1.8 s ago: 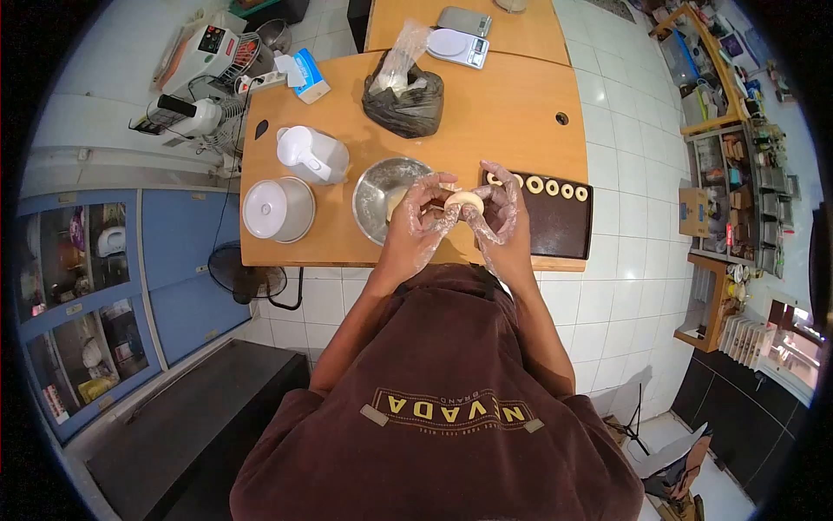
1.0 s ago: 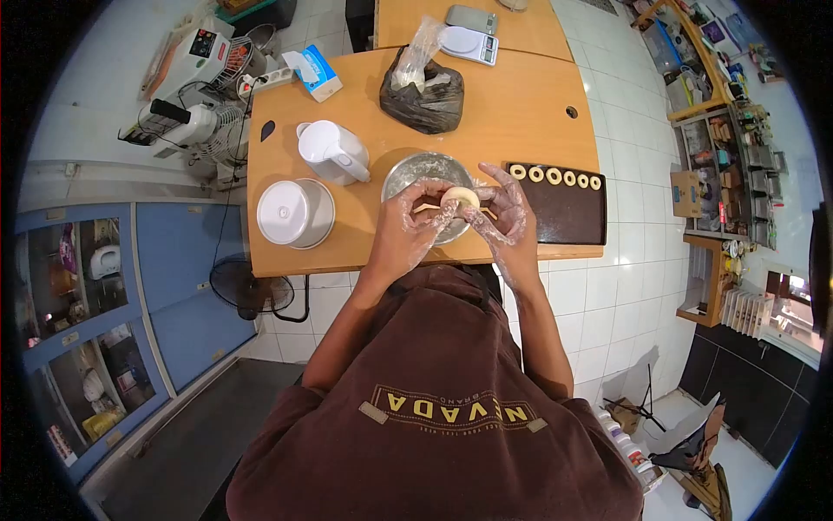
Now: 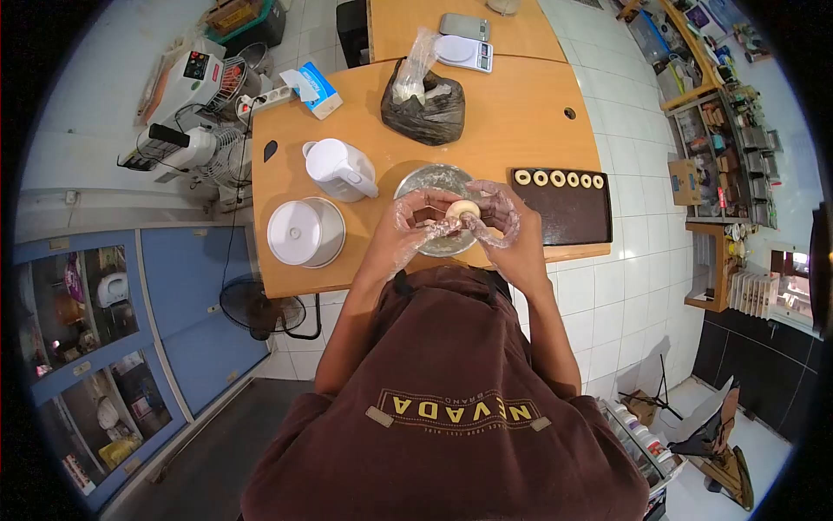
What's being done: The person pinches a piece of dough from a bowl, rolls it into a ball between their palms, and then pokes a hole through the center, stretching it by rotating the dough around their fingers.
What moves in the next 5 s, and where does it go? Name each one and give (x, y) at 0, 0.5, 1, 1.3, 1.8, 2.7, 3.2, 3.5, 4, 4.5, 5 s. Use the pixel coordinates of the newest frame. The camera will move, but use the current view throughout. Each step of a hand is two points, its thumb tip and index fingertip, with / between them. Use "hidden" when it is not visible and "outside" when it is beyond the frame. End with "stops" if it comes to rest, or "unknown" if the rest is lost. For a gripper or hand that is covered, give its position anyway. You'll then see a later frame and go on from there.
left hand: (451, 225)/(455, 200) (452, 216)/(452, 194) (448, 212)/(449, 193) (451, 217)/(454, 196) (449, 209)/(452, 191) (445, 216)/(449, 196) (449, 215)/(452, 197) (449, 214)/(453, 195) (445, 215)/(449, 193) (444, 212)/(446, 190) (447, 199)/(457, 186)
right hand: (468, 219)/(472, 188) (466, 215)/(470, 181) (475, 208)/(463, 182) (478, 204)/(468, 178) (462, 214)/(463, 189) (459, 217)/(463, 196) (464, 217)/(466, 198) (459, 219)/(464, 201) (457, 215)/(462, 203) (455, 215)/(463, 206) (462, 209)/(464, 206)

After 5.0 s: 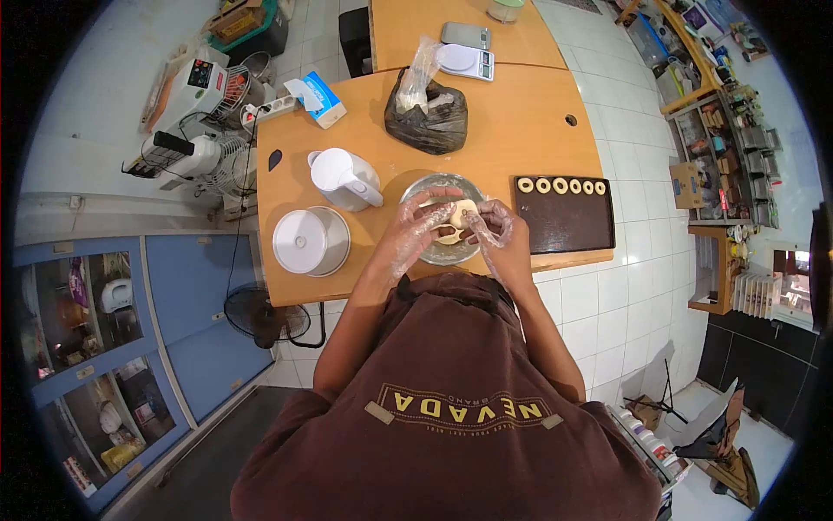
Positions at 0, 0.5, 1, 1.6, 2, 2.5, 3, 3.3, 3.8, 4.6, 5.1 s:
left hand: (452, 208)/(461, 195) (451, 218)/(451, 198) (450, 225)/(452, 201) (453, 224)/(452, 203) (446, 231)/(452, 209) (446, 227)/(450, 209) stops
right hand: (466, 218)/(468, 215) (464, 217)/(463, 203) (463, 224)/(471, 208) stops

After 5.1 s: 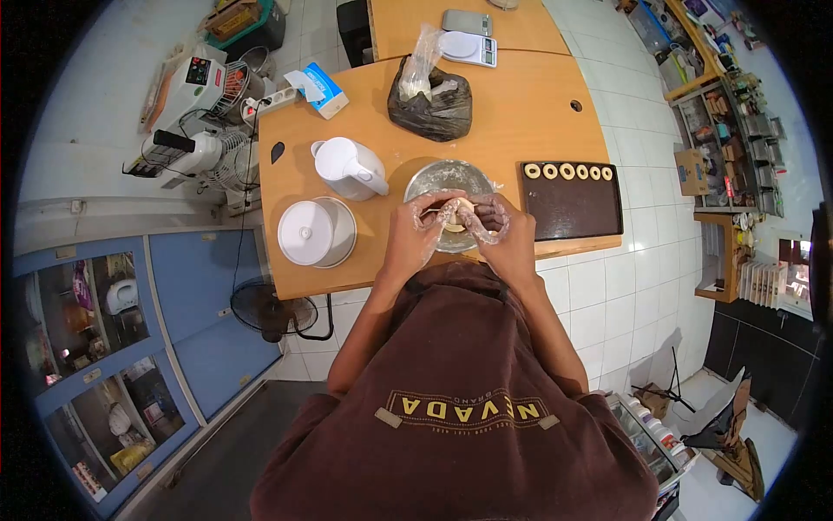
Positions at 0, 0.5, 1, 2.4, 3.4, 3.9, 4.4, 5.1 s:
small ring of pale dough: (459, 208) (461, 207) (465, 211) (521, 200) (566, 175) (595, 182) (615, 187) (622, 196)
left hand: (456, 210)/(460, 195) (455, 209)/(457, 194) (455, 209)/(456, 191) (505, 190)/(508, 186) (557, 173)/(554, 170) (596, 186)/(592, 171) (609, 193)/(602, 179) (620, 201)/(612, 179)
right hand: (467, 213)/(473, 206) (470, 214)/(473, 204) (468, 219)/(469, 203) (535, 194)/(527, 185) (580, 175)/(574, 167) (606, 188)/(601, 175) (625, 194)/(624, 183) (627, 195)/(623, 182)

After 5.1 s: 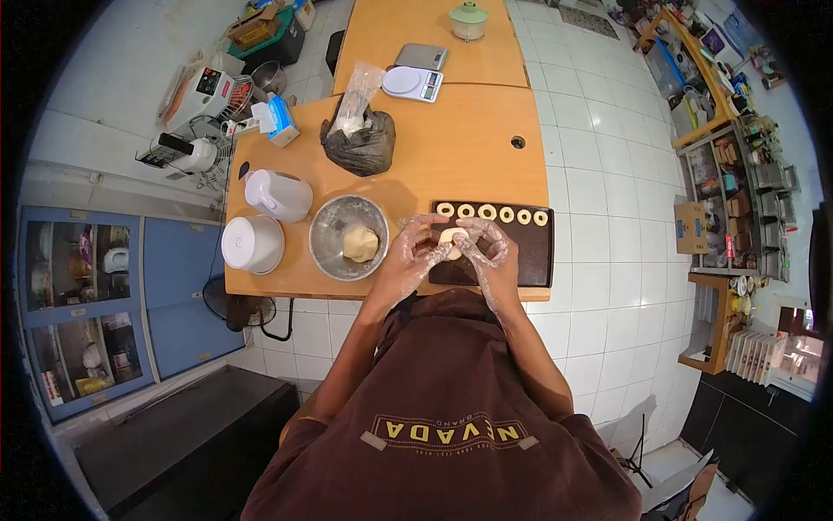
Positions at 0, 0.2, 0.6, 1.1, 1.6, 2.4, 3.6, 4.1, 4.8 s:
left hand: (447, 247)/(445, 221) (441, 240)/(438, 219) (444, 241)/(440, 223) (445, 246)/(444, 225) (444, 237)/(444, 218) (449, 240)/(450, 215) (434, 243)/(433, 236) (436, 251)/(434, 238) (440, 251)/(442, 235)

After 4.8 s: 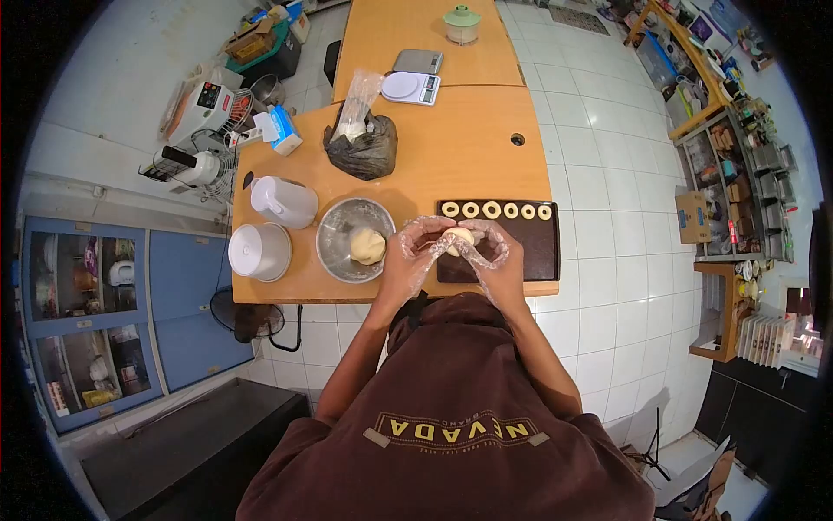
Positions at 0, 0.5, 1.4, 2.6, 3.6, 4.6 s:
left hand: (449, 240)/(451, 225) (454, 242)/(454, 225) (439, 225)/(443, 220) (445, 236)/(443, 229) (447, 239)/(445, 227) (444, 231)/(444, 223)

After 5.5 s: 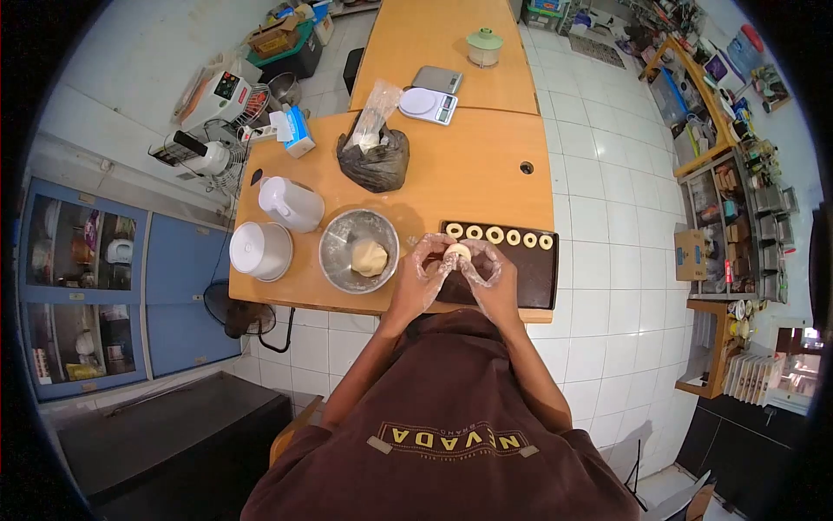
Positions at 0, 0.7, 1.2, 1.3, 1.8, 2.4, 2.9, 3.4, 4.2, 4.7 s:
small ring of pale dough: (457, 255) (402, 248) (346, 230) (338, 233) (311, 238) (319, 241) (323, 246) (317, 255) (318, 249) (306, 232)
left hand: (454, 261)/(454, 243) (390, 249)/(393, 237) (337, 239)/(340, 220) (331, 239)/(333, 220) (304, 248)/(310, 229) (313, 246)/(322, 233) (316, 252)/(326, 231) (310, 258)/(318, 245) (309, 249)/(317, 234) (299, 232)/(305, 218)
right hand: (462, 261)/(464, 247) (406, 257)/(407, 240) (347, 236)/(354, 219) (338, 238)/(346, 223) (311, 241)/(319, 226) (317, 244)/(329, 229) (322, 249)/(334, 231) (316, 258)/(326, 240) (319, 257)/(327, 238) (307, 241)/(315, 224)

